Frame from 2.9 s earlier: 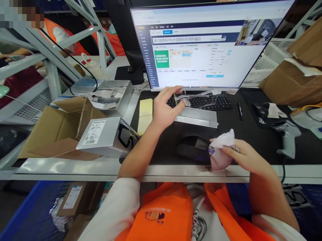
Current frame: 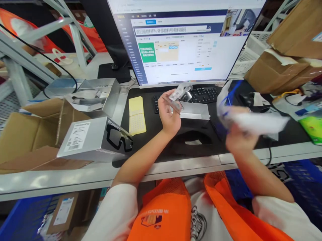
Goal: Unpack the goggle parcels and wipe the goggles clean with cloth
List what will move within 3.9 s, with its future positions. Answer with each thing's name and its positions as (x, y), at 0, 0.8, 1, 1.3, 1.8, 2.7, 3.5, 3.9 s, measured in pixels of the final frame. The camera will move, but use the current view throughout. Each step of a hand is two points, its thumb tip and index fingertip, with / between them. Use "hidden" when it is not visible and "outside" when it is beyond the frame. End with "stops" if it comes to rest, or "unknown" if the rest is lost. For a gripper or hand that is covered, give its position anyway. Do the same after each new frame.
clear goggles with grey arms: (178, 98) (183, 101) (188, 105) (191, 105) (185, 99) (174, 84) (161, 73) (170, 77)
blue-trimmed glasses in white wrapping: (239, 117) (195, 138) (204, 148) (206, 144) (207, 144) (211, 141) (193, 104) (191, 106)
open box tray with black case: (195, 139) (195, 139) (195, 139) (195, 139) (193, 142) (200, 147) (183, 110) (182, 112)
left hand: (179, 104)/(172, 94) (181, 106)/(173, 92) (185, 111)/(175, 94) (187, 112)/(177, 95) (181, 104)/(173, 88) (165, 88)/(157, 76) (153, 81)/(143, 70) (159, 85)/(152, 74)
right hand: (232, 125)/(225, 116) (198, 145)/(191, 142) (211, 148)/(204, 144) (217, 148)/(209, 144) (210, 161)/(212, 127) (213, 154)/(207, 139) (197, 118)/(192, 108) (194, 120)/(191, 109)

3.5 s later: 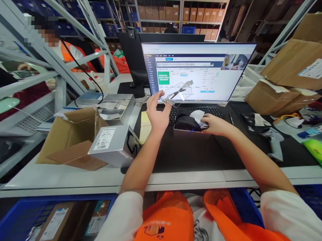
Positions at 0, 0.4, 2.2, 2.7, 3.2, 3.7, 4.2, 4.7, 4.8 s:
clear goggles with grey arms: (176, 94) (182, 97) (196, 98) (195, 100) (193, 109) (189, 110) (193, 118) (197, 120) (197, 120)
small off-white cloth: (261, 120) (261, 120) (261, 120) (240, 118) (219, 115) (197, 112) (194, 115) stops
left hand: (169, 100)/(163, 92) (173, 103)/(170, 94) (193, 108)/(189, 105) (189, 107)/(183, 101) (186, 112)/(188, 103) (187, 111)/(189, 103) (189, 113)/(190, 105) (191, 116)/(193, 108) (190, 116)/(192, 106)
right hand: (202, 132)/(198, 123) (200, 134)/(197, 124) (233, 107)/(225, 103) unknown

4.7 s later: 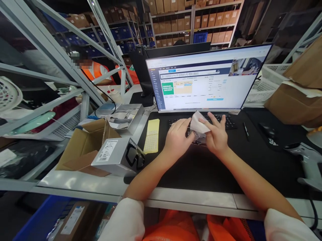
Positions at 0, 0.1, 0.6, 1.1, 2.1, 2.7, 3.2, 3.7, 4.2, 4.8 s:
clear goggles with grey arms: (197, 134) (197, 134) (191, 128) (185, 125) (193, 129) (196, 136) (199, 141) (193, 130) (196, 132) (198, 137)
small off-white cloth: (199, 123) (200, 124) (201, 125) (197, 129) (203, 133) (202, 136) (203, 140) (209, 135) (206, 134) (200, 144)
left hand: (191, 130)/(192, 121) (190, 130)/(192, 119) (186, 127)/(187, 116) (184, 127)/(185, 116) (187, 132)/(181, 119) (197, 138)/(192, 123) (198, 140)/(194, 124) (194, 134)/(189, 121) (197, 135)/(191, 123) (197, 141)/(195, 125)
right hand: (205, 133)/(197, 124) (205, 133)/(199, 122) (208, 136)/(201, 125) (202, 141)/(194, 135) (219, 119)/(202, 122) (213, 127)/(202, 124) (212, 127)/(202, 126) (217, 127)/(206, 125) (215, 128)/(205, 125) (203, 132)/(194, 133)

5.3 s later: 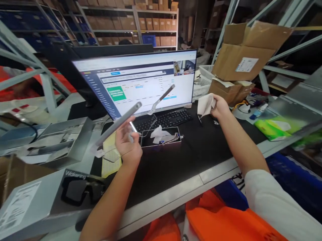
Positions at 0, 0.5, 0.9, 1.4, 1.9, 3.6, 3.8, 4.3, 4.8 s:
clear goggles with grey arms: (132, 129) (142, 125) (137, 122) (163, 140) (167, 150) (153, 141) (146, 131) (149, 129) (143, 123)
small off-white cloth: (205, 104) (213, 116) stops
large white tissue: (279, 125) (251, 104) (232, 90) (165, 127) (171, 129) (164, 131) (157, 133) (155, 124) (156, 119)
left hand: (137, 133)/(129, 120) (144, 128)/(137, 118) (142, 128)/(141, 119) (155, 142)/(162, 131) (164, 149)/(170, 136) (146, 140)/(138, 126) (148, 136)/(144, 124) (151, 133)/(148, 124) (138, 126)/(136, 121)
right hand: (210, 96)/(207, 99) (247, 95)/(248, 97) (238, 89)/(240, 92) (172, 106)/(171, 106) (177, 107)/(173, 108) (155, 150)/(147, 142) (150, 152)/(141, 134) (149, 147)/(143, 129) (155, 134)/(147, 124)

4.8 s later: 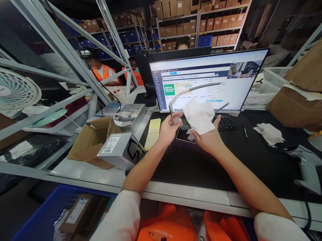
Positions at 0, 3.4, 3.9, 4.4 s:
clear goggles with grey arms: (185, 118) (184, 137) (186, 135) (185, 131)
large white tissue: (199, 116) (218, 111) hidden hidden
left hand: (182, 118)/(180, 114) (183, 133)/(182, 122) (185, 135)/(181, 121) (188, 132)/(180, 121)
right hand: (192, 130)/(188, 119) (222, 113)/(216, 112) unknown

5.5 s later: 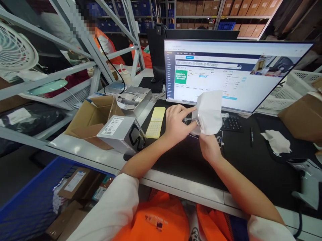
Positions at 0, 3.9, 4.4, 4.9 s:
clear goggles with grey arms: (196, 124) (209, 145) (207, 145) (194, 125)
large white tissue: (209, 112) (226, 120) (260, 100) (285, 133)
left hand: (195, 118)/(195, 109) (209, 136)/(215, 147) (205, 134)/(215, 143) (200, 120)/(207, 126)
right hand: (200, 131)/(196, 119) (217, 134)/(231, 110) (263, 109)/(259, 120) (300, 130)/(297, 132)

